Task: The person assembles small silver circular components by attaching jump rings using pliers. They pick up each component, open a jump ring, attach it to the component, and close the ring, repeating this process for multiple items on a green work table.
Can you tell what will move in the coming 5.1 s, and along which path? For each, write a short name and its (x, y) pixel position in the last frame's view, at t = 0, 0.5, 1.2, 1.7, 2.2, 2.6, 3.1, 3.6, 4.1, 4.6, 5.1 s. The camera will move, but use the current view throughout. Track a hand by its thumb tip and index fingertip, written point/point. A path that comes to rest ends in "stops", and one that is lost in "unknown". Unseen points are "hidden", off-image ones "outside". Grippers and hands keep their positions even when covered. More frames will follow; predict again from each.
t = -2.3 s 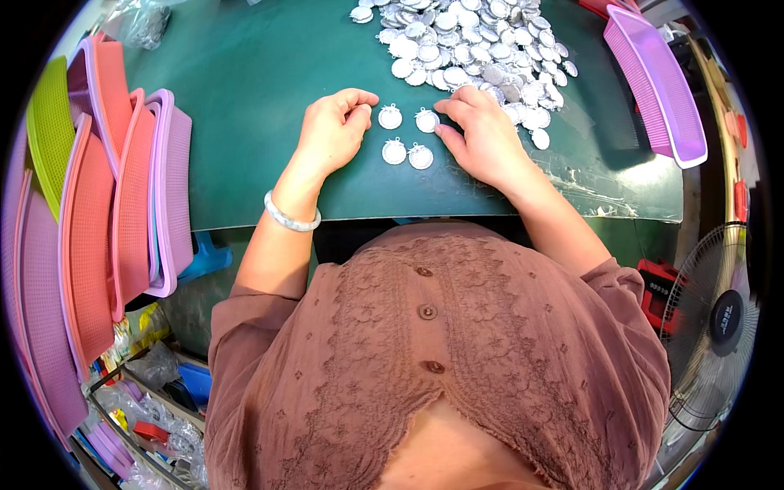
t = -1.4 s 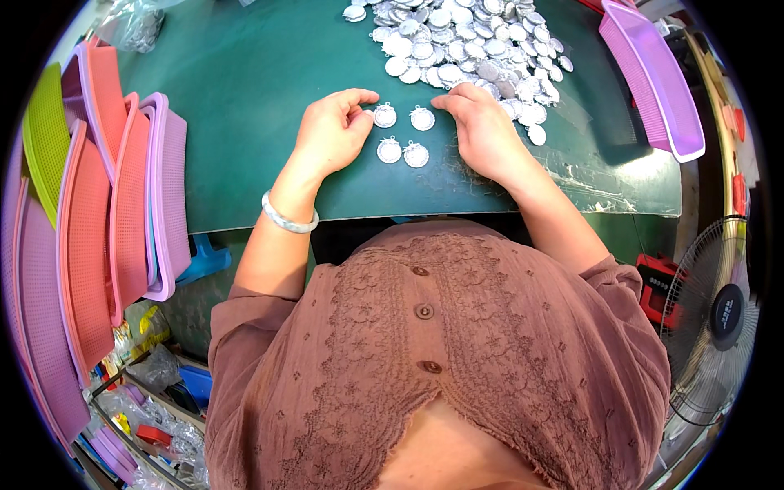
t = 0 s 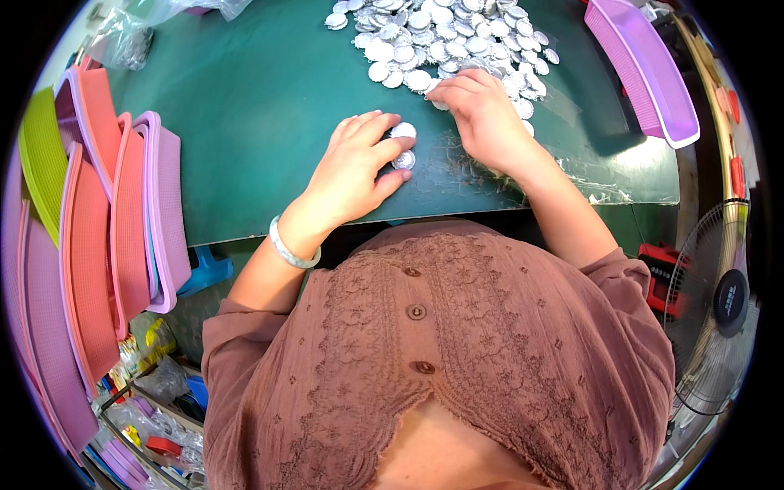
round silver pendant: (403, 132) (362, 144) (409, 140) (412, 157) stops
round silver pendant: (403, 159) (371, 168) hidden hidden hidden (373, 172) stops
round silver pendant: (435, 91) (409, 126) (416, 122) (416, 122) (416, 122) (415, 128) (401, 132) (404, 134) (393, 127) (392, 134) (381, 146)
round silver pendant: hidden hidden (438, 127) (437, 126) (438, 127) (436, 126) (418, 118) (427, 124) (424, 129) (424, 129) (406, 134)
left hand: (402, 173)/(409, 140) (365, 177)/(367, 150) (403, 154)/(402, 139) (395, 164)/(393, 142) (407, 131)/(413, 107) (406, 130)/(404, 114) (389, 132)/(377, 119) (401, 137)/(386, 124) (375, 135)/(379, 106) (382, 144)/(379, 125) (376, 173)/(368, 135)
right hand: (454, 108)/(434, 92) (435, 136)/(414, 118) (458, 145)/(444, 123) (451, 148)/(448, 126) (445, 143)/(441, 120) (452, 139)/(443, 128) (435, 134)/(435, 115) (438, 124)/(439, 123) (450, 118)/(438, 107) (452, 132)/(442, 120) (422, 143)/(421, 125)

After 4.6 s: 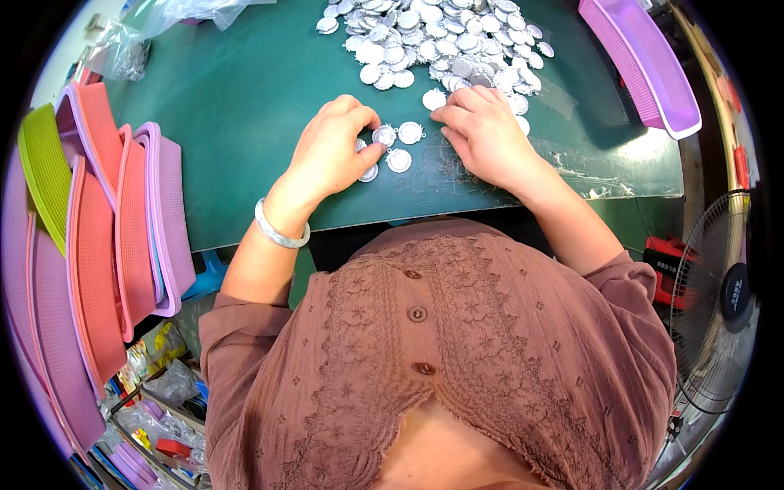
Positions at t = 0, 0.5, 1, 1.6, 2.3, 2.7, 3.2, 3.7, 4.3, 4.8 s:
round silver pendant: (359, 147) (355, 150) (348, 159) stops
round silver pendant: (385, 135) (373, 148) stops
round silver pendant: (410, 132) (398, 135) (390, 136) (394, 133) (391, 134) (372, 120) (355, 119) stops
left hand: (376, 145)/(373, 127) (371, 174)/(362, 137) (366, 184)/(353, 142) (372, 191)/(360, 148) (345, 180)/(325, 143) (311, 169)/(310, 148) (311, 169)/(314, 151) (310, 170)/(315, 154) (356, 190)/(353, 152) (357, 187)/(369, 159)
right hand: (446, 130)/(435, 119) (417, 142)/(415, 124) (406, 162)/(398, 128) (415, 134)/(401, 121) (410, 137)/(394, 116) (389, 124)/(377, 110) (391, 136)/(387, 122) (404, 127)/(395, 123) (419, 167)/(410, 147) (415, 171)/(412, 150)

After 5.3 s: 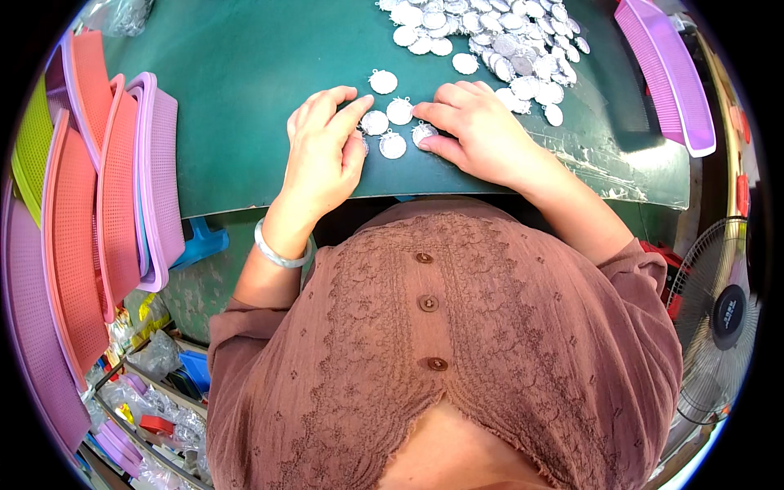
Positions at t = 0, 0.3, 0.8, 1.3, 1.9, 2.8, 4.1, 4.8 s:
round silver pendant: (464, 64) (464, 64) (464, 64) (451, 115) (444, 117) (419, 126) (419, 126) (428, 109)
left hand: (350, 132)/(368, 99) (368, 123)/(375, 86) (407, 126)/(418, 92) (390, 128)/(400, 88) (374, 133)/(370, 88) (362, 146)/(350, 106) (429, 134)/(434, 100) (423, 119)/(420, 93)
right hand: (429, 144)/(420, 115) (430, 149)/(417, 121) (472, 107)/(458, 89) (462, 119)/(450, 99) (455, 122)/(451, 113) (474, 138)/(458, 114) (477, 122)/(469, 97) (478, 125)/(472, 95)

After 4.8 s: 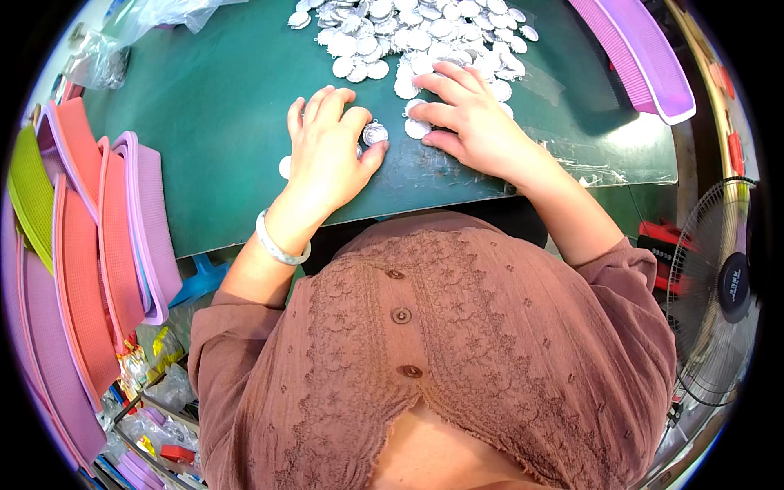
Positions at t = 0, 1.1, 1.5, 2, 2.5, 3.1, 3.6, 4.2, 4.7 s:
purple plastic basket: (635, 54) (635, 54) (635, 54) (635, 54) (635, 54) (635, 54) (635, 54) (625, 36) (623, 5)
round silver pendant: (416, 126) (392, 144) (395, 149) (384, 128) (382, 131) hidden hidden hidden hidden
round silver pendant: (415, 108) (418, 113) (419, 115) (418, 126) (419, 125) hidden hidden hidden hidden
left hand: (373, 143)/(366, 119) (395, 152)/(381, 133) (396, 153)/(376, 143) (387, 143)/(375, 121) (385, 145)/(373, 123) (381, 144)/(383, 112) (410, 129)/(411, 97) (588, 24)/(588, 40) outside/(581, 4)
right hand: (429, 139)/(417, 111) (432, 128)/(425, 104) (427, 128)/(428, 103) (427, 139)/(438, 112) (424, 140)/(430, 118) (407, 144)/(412, 121) (652, 105)/(675, 99) (617, 97)/(627, 81) (591, 41)/(620, 37)

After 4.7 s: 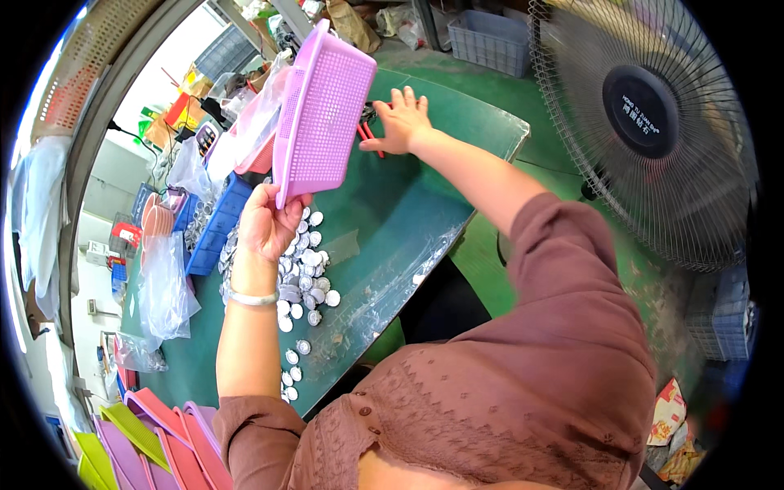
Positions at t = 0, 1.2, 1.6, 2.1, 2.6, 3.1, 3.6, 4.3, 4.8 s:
purple plastic basket: (321, 113) (354, 162) (354, 146) (358, 130) (359, 146) stops
red-handled pliers: (369, 129) (400, 97) (412, 61) (353, 109) (389, 138) stops
red-handled long-nose pliers: hidden hidden hidden hidden (376, 89) (261, 189) (304, 335) (313, 311) (318, 329)
left hand: (274, 184)/(294, 180) (325, 220)/(336, 218) (338, 202)/(350, 198) (358, 170)/(369, 170) (287, 246)/(289, 235) (248, 299)/(246, 271) (326, 364)/(337, 368) (304, 353)/(290, 346) (277, 354)/(277, 351)
right hand: (362, 147)/(379, 103) (405, 110)/(411, 93) (417, 57)/(413, 29) (363, 96)/(341, 83) (389, 90)/(376, 87) (285, 170)/(275, 173) (322, 374)/(321, 373) (334, 344)/(331, 333) (339, 354)/(330, 338)

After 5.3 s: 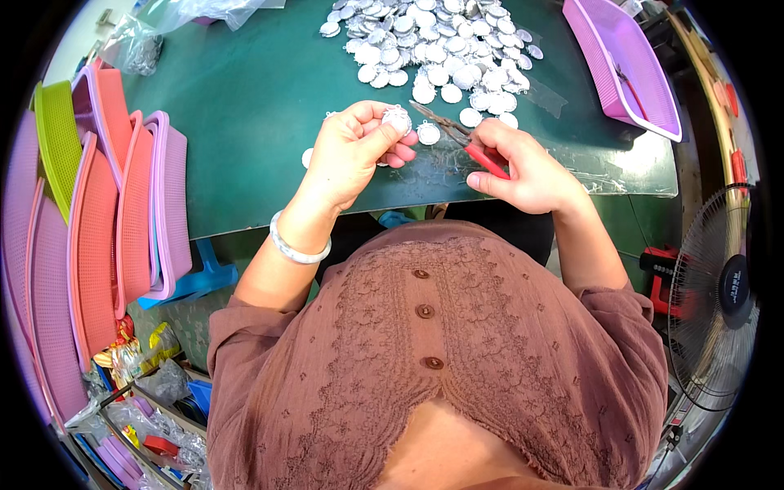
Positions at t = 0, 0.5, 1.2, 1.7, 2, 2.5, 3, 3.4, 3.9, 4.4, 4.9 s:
red-handled long-nose pliers: (466, 140) (467, 145) (466, 150) (465, 151) (475, 136) (476, 144) (477, 149) (480, 155) (481, 160) (561, 120) (580, 128)
round silver pendant: (397, 121) (401, 125) (402, 128) (403, 131) (399, 122) (399, 121) (402, 127) (408, 133) (408, 139) (369, 128) (376, 137)
left hand: (404, 119)/(405, 119) (404, 121)/(411, 123) (411, 124)/(414, 130) (408, 126)/(415, 131) (406, 120)/(411, 119) (408, 119)/(411, 123) (411, 121)/(415, 132) (417, 129)/(417, 142) (413, 138)/(416, 146) (375, 128)/(376, 133) (368, 135)/(354, 134)
right hand: (472, 183)/(478, 156) (471, 187)/(480, 162) (468, 189)/(482, 170) (470, 189)/(483, 175) (474, 174)/(491, 161) (483, 180)/(494, 157) (485, 183)/(493, 160) (487, 183)/(495, 166) (486, 192)/(501, 174) (546, 143)/(567, 131) (551, 131)/(562, 115)

